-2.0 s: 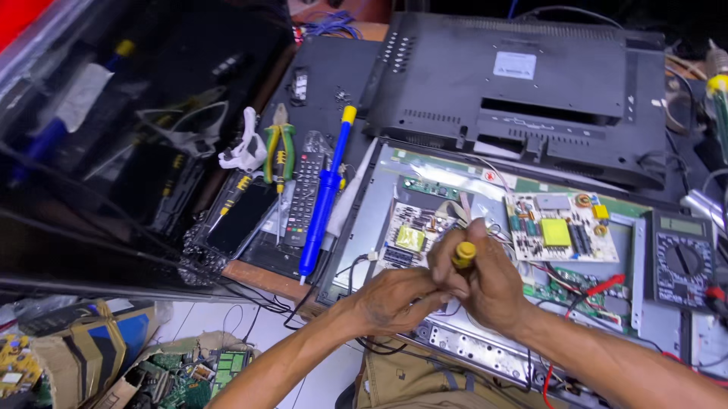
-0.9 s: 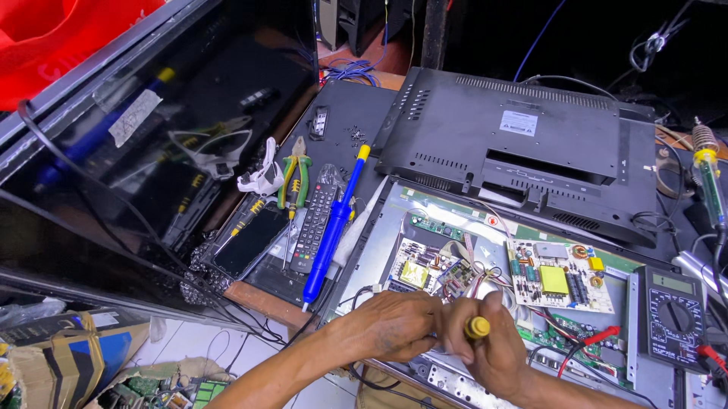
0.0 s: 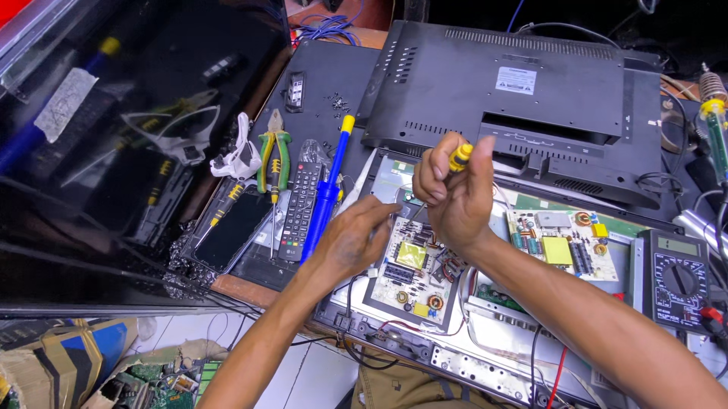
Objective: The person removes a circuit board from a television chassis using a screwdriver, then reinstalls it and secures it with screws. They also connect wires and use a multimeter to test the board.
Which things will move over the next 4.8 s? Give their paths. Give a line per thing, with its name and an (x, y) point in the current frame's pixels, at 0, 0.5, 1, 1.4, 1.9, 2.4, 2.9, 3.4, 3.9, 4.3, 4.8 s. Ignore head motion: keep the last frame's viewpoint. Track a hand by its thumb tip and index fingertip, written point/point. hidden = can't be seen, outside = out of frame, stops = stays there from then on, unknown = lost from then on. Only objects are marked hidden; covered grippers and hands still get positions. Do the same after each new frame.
yellow and black screwdriver: (452, 165) (429, 163) (424, 166) (419, 170) (419, 167) (396, 167) (395, 166) (404, 166) (406, 166) (416, 176) (448, 194)
left hand: (388, 223)/(400, 213) (392, 224)/(401, 221) (390, 225)/(399, 230) (392, 224)/(398, 228) (392, 224)/(400, 229) (396, 223)/(398, 222) (396, 227)/(393, 225) (395, 225)/(398, 221) (393, 227)/(397, 222) (397, 227)/(399, 222) (382, 228)/(383, 228)
right hand: (495, 141)/(442, 174) (463, 137)/(420, 168) (456, 143)/(412, 170) (449, 147)/(409, 167) (448, 145)/(409, 164) (415, 145)/(376, 182) (409, 153)/(382, 169) (418, 153)/(398, 155) (427, 142)/(395, 163) (441, 136)/(412, 194) (499, 172)/(449, 222)

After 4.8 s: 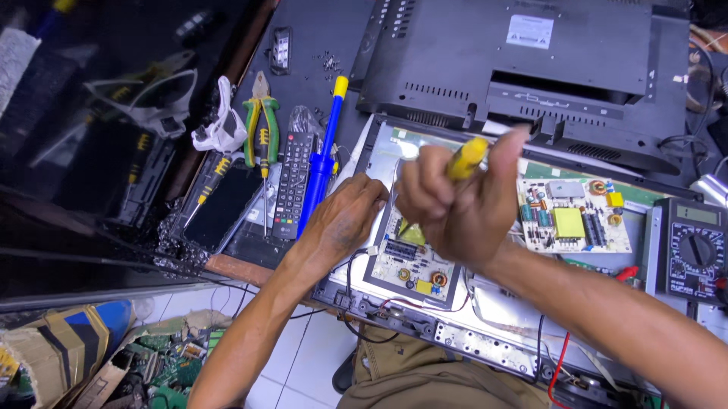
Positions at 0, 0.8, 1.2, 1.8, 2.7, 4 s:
yellow and black screwdriver: (457, 169) (594, 146) (616, 175) (606, 189) (551, 195) (452, 201)
left hand: (381, 202)/(381, 202) (427, 252)/(423, 212) (456, 261)/(443, 227) (431, 254)/(441, 225) (390, 268)/(396, 241) (402, 304)/(424, 201)
right hand: (520, 143)/(457, 201) (669, 127)/(572, 169) (683, 153)/(585, 193) (677, 167)/(577, 211) (615, 172)/(529, 219) (465, 208)/(449, 192)

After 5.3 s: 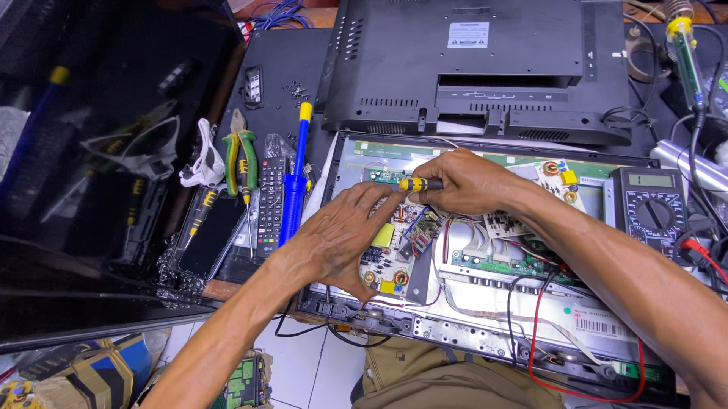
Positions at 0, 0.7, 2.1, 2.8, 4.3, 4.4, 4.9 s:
yellow and black screwdriver: (430, 184) (431, 183) (437, 170) (443, 181) (461, 216) (463, 215) (472, 257)
white circuit board with blue module: (394, 244) (393, 241) (393, 243) (355, 205) (374, 215) (375, 213) (382, 263)
left hand: (374, 293)/(404, 192) (375, 291)/(404, 191) (372, 298)/(406, 191) (355, 257)/(347, 150) (391, 258)/(321, 175) (391, 250)/(303, 212) (391, 292)/(317, 264)
right hand: (416, 197)/(419, 204) (420, 193)/(417, 196) (427, 189)/(425, 188) (428, 190)/(419, 176) (455, 218)/(435, 188) (459, 218)/(437, 186) (473, 258)/(451, 242)

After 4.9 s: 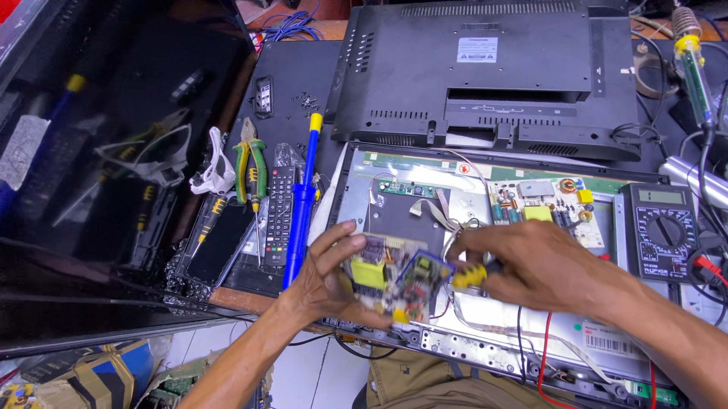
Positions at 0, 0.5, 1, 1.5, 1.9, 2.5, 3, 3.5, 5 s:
yellow and black screwdriver: (480, 273) (479, 261) (487, 223) (502, 217) (519, 198) (488, 211) (473, 243) (478, 238) (524, 278)
white circuit board with blue module: (389, 276) (363, 255) (369, 266) (412, 290) (414, 270) (368, 235) (365, 205) (379, 191) (407, 81)
left hand: (398, 306)/(327, 278) (313, 282)/(385, 234) (303, 277)/(348, 249) (402, 360)/(413, 221) (423, 336)/(380, 219) (383, 289)/(344, 219) (379, 253)/(342, 189) (385, 243)/(367, 163) (443, 314)/(433, 297)
right hand: (481, 274)/(459, 256) (490, 264)/(459, 238) (448, 237)/(445, 243) (485, 235)/(461, 227) (481, 213)/(472, 203) (459, 230)/(454, 228) (456, 265)/(458, 252) (460, 259)/(471, 255) (503, 297)/(499, 276)

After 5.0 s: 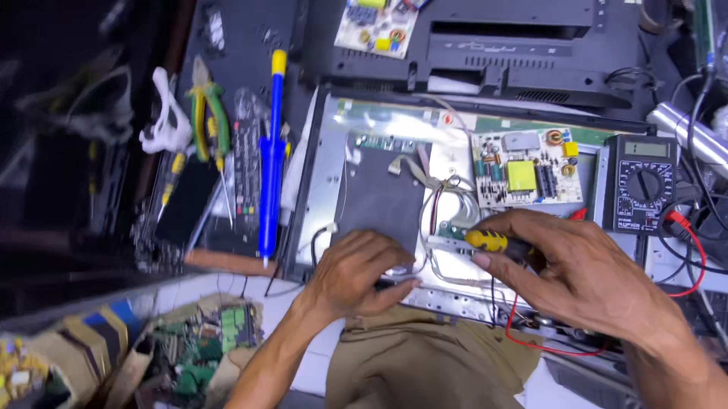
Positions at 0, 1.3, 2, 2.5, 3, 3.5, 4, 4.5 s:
yellow and black screwdriver: (502, 244) (493, 224) (525, 228) (490, 229) (457, 252) (473, 259) (559, 259) (614, 261)
white circuit board with gray heatsink: (527, 167) (527, 167) (527, 167) (527, 167) (527, 167) (527, 167) (542, 169) (513, 160)
left hand: (419, 280)/(410, 263) (330, 190)/(330, 151) (376, 216)/(385, 197) (415, 225)/(414, 205) (433, 241)/(429, 215) (455, 241)/(453, 208) (524, 216)/(520, 121) (485, 204)/(525, 87)
right hand: (479, 265)/(477, 241) (472, 239)/(481, 216) (498, 238)/(506, 217) (464, 247)/(465, 213) (455, 259)/(446, 239) (479, 258)/(471, 245) (539, 252)/(545, 241) (597, 247)/(604, 233)

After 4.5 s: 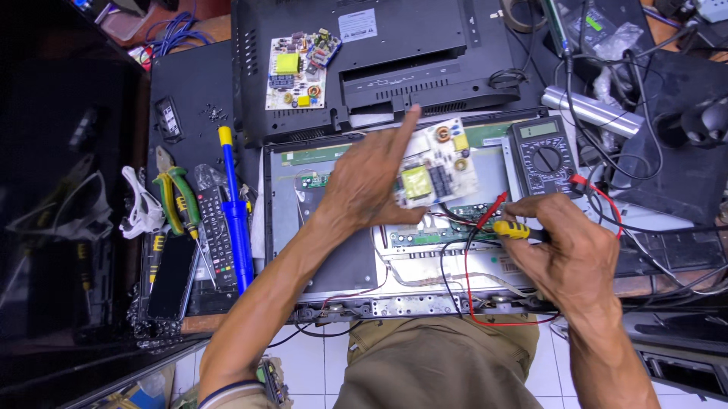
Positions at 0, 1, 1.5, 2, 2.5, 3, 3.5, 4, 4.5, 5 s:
yellow and black screwdriver: (526, 232) (430, 176) (427, 184) (385, 232) (371, 231) (390, 233) (412, 228) (452, 220) (447, 222) (429, 221)
white circuit board with gray heatsink: (427, 168) (298, 235) (310, 244) (299, 243) stops
left hand: (422, 209)/(412, 111) (317, 271)/(264, 209) (322, 280)/(289, 211) (297, 275)/(266, 229) (197, 272)/(161, 252) (196, 267)/(155, 245) (339, 254)/(331, 220) (392, 214)/(392, 201) (379, 228)/(376, 202) (200, 271)/(142, 265)
right hand: (511, 224)/(510, 210) (430, 185)/(422, 165) (431, 193)/(424, 172) (381, 238)/(370, 213) (366, 235)/(357, 215) (382, 239)/(376, 215) (411, 234)/(397, 212) (447, 224)/(436, 200) (441, 228)/(432, 208) (426, 230)/(414, 210)

